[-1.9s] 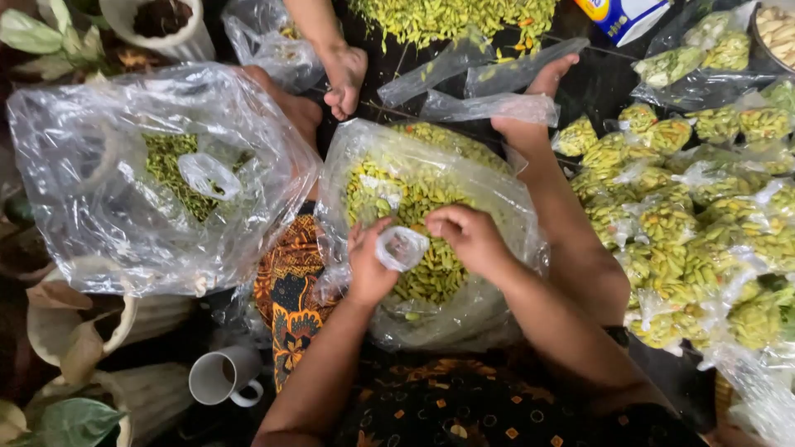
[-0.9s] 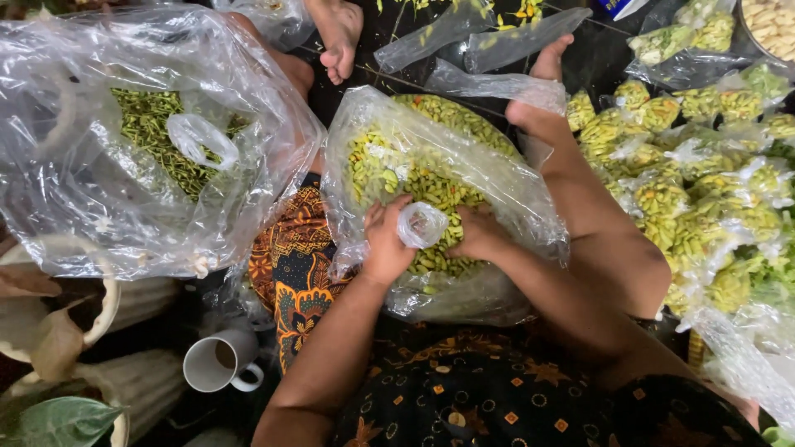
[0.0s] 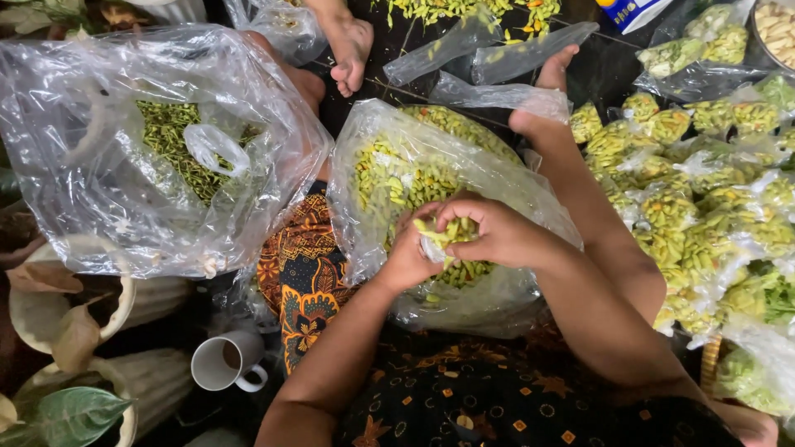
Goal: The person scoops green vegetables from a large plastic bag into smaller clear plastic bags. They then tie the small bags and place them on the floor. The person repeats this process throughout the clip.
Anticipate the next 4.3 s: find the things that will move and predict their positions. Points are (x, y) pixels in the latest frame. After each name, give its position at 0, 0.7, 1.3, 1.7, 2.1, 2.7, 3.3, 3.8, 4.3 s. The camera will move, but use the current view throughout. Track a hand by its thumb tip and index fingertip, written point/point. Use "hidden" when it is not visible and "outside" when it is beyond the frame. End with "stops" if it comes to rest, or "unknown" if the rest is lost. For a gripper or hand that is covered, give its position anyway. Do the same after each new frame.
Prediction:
left hand: (460, 260)/(441, 203) (454, 258)/(431, 204) (450, 263)/(430, 204) (449, 264)/(432, 203) (451, 263)/(430, 203) (444, 254)/(413, 194) (446, 257)/(420, 196) (441, 253)/(413, 198) (456, 267)/(418, 200)
right hand: (446, 255)/(439, 235) (439, 289)/(435, 251) (473, 228)/(465, 197) (451, 252)/(437, 232) (461, 228)/(444, 220) (446, 297)/(436, 261) (435, 239)/(434, 218) (461, 218)/(449, 204) (452, 228)/(450, 210)

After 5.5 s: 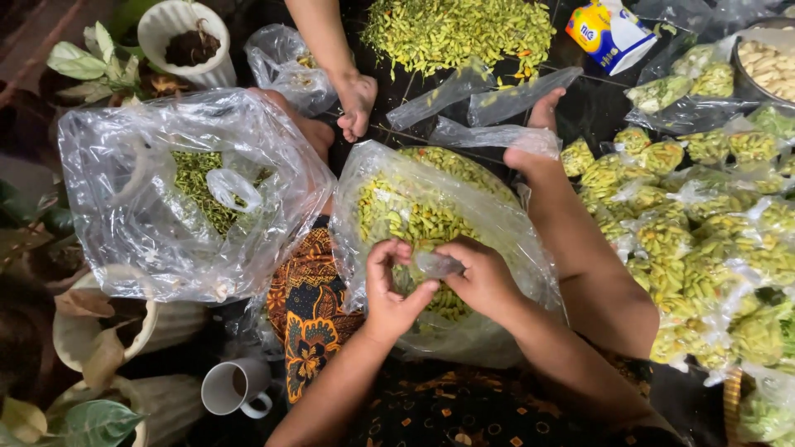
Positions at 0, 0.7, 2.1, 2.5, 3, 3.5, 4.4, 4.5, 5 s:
small clear plastic bag: (434, 266) (442, 250) (444, 279) (440, 250) (445, 268) (439, 274) (543, 213) (577, 205) (601, 207)
left hand: (439, 280)/(396, 238) (429, 269)/(430, 265) (432, 266)/(441, 259) (425, 262)/(431, 253) (445, 271)/(450, 270) (441, 269)/(444, 272) (463, 285)/(464, 256) (456, 282)/(458, 257) (451, 288)/(456, 273)
right hand: (446, 271)/(436, 254) (519, 250)/(529, 239) (452, 263)/(446, 260) (433, 275)/(434, 258) (453, 261)/(455, 254) (441, 268)/(441, 258) (584, 212)/(588, 205) (625, 188)/(635, 183) (608, 212)/(602, 203)

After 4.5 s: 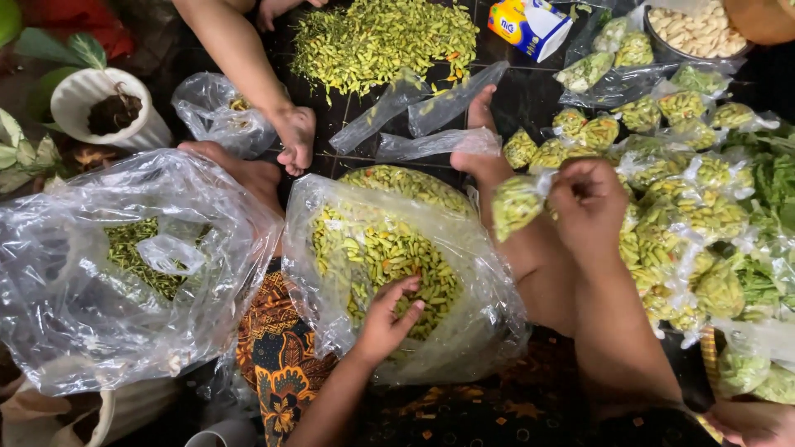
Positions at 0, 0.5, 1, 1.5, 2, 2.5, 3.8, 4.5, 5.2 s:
small clear plastic bag: (518, 205) (551, 197) hidden hidden hidden hidden hidden hidden hidden
small clear plastic bag: hidden hidden hidden outside (392, 255) (377, 252) (378, 292) (379, 288) (404, 290)
left hand: (420, 301)/(417, 275) (418, 306)/(422, 290) (415, 312)/(420, 296) (416, 303)/(419, 289) (364, 283)/(368, 276) (404, 298)/(401, 298) (367, 291)/(376, 288) (363, 292)/(362, 287) (415, 316)/(393, 266)
right hand: (559, 181)/(565, 175) (558, 200)/(551, 192) (690, 240)/(703, 228) (754, 273)/(754, 262) (371, 304)/(379, 278) (402, 270)/(398, 277) (391, 294)/(388, 293) (399, 282)/(391, 274) (415, 292)/(410, 287)

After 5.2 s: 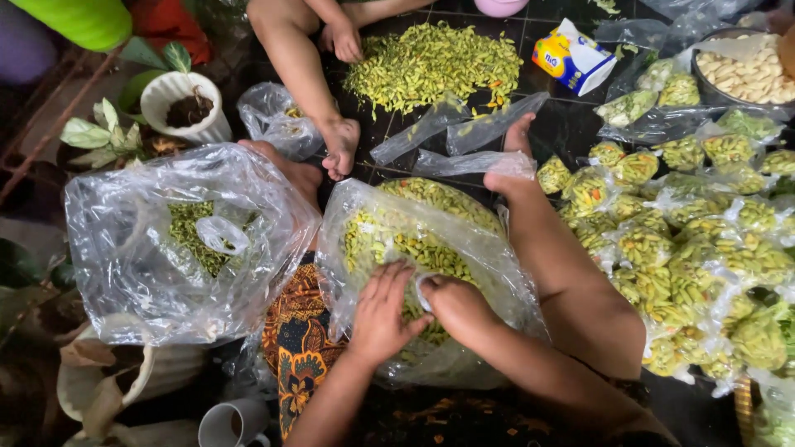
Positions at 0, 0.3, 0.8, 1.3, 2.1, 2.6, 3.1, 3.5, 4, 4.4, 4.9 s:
small clear plastic bag: (422, 293) (396, 296) (371, 286) (400, 303) (402, 283) (431, 296) (414, 306) (382, 276) (327, 261) (376, 284) (395, 287)
large plastic bag of green chilies: (426, 281) (426, 281) (426, 281) (426, 281) (409, 269) (428, 274) (421, 278) (421, 265) (406, 276) (407, 268) (407, 268)
left hand: (430, 318)/(415, 267) (402, 290)/(387, 259) (379, 285)/(354, 259) (403, 295)/(394, 269) (402, 293)/(390, 263) (428, 306)/(421, 283) (413, 311)/(408, 282) (387, 288)/(357, 250) (341, 263)/(312, 247) (390, 293)/(371, 256) (412, 298)/(400, 263)
right hand: (433, 298)/(429, 292) (417, 291)/(402, 287) (412, 244)/(412, 228) (358, 241)/(371, 214) (363, 219)/(360, 196) (362, 207)/(364, 185) (410, 219)/(404, 213) (415, 182)/(409, 128) (385, 286)/(408, 250) (415, 306)/(405, 280) (398, 282)/(380, 264)

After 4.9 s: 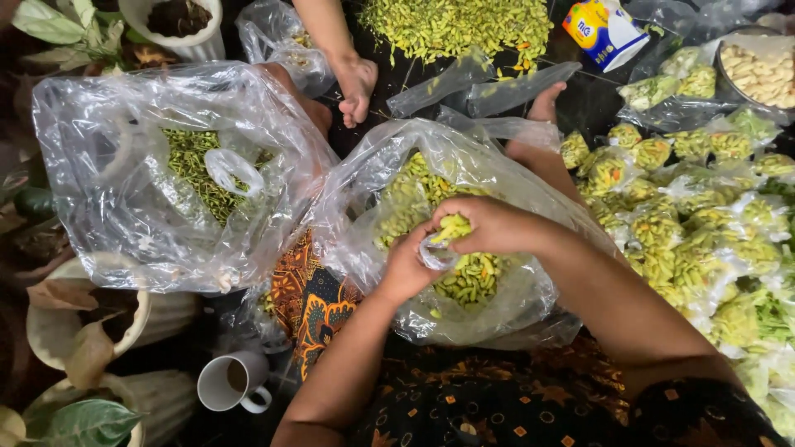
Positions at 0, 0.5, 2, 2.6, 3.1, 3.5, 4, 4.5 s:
left hand: (455, 263)/(447, 225) (461, 269)/(441, 207) (467, 280)/(419, 207) (458, 273)/(442, 226) (462, 276)/(449, 232) (466, 273)/(456, 239) (463, 272)/(453, 232) (452, 272)/(438, 230)
right hand: (455, 246)/(432, 224) (462, 243)/(440, 234) (455, 237)/(446, 228) (456, 289)/(445, 259) (489, 247)/(469, 218) (465, 270)/(445, 242) (464, 246)/(445, 245) (456, 300)/(453, 259)

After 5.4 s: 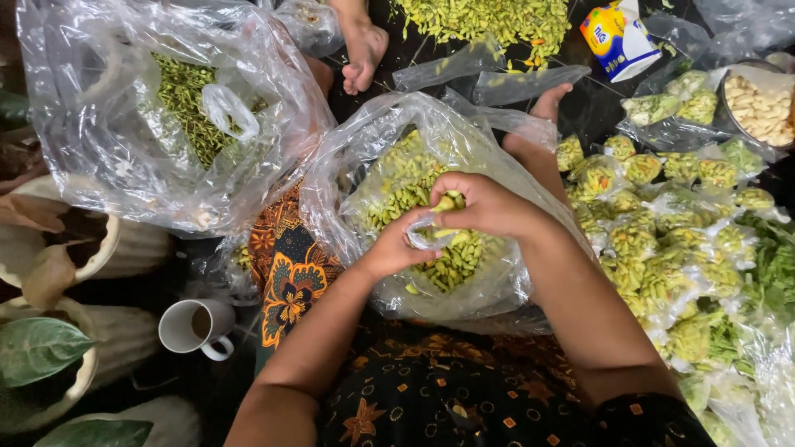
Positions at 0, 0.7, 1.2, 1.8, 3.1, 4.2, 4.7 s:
small clear plastic bag: (430, 232) (422, 219) (426, 238) (439, 238) (477, 240) (463, 274) (442, 206)
left hand: (441, 257)/(437, 212) (434, 242)/(423, 190) (417, 236)/(413, 214) (437, 241)/(420, 202) (450, 246)/(444, 248) (462, 241)/(462, 243) (423, 209)/(431, 201)
right hand: (436, 222)/(432, 207) (452, 219)/(448, 215) (444, 238)/(434, 213) (443, 240)/(441, 229) (543, 242)/(531, 234) (477, 237)/(469, 237) (458, 215)/(463, 204)

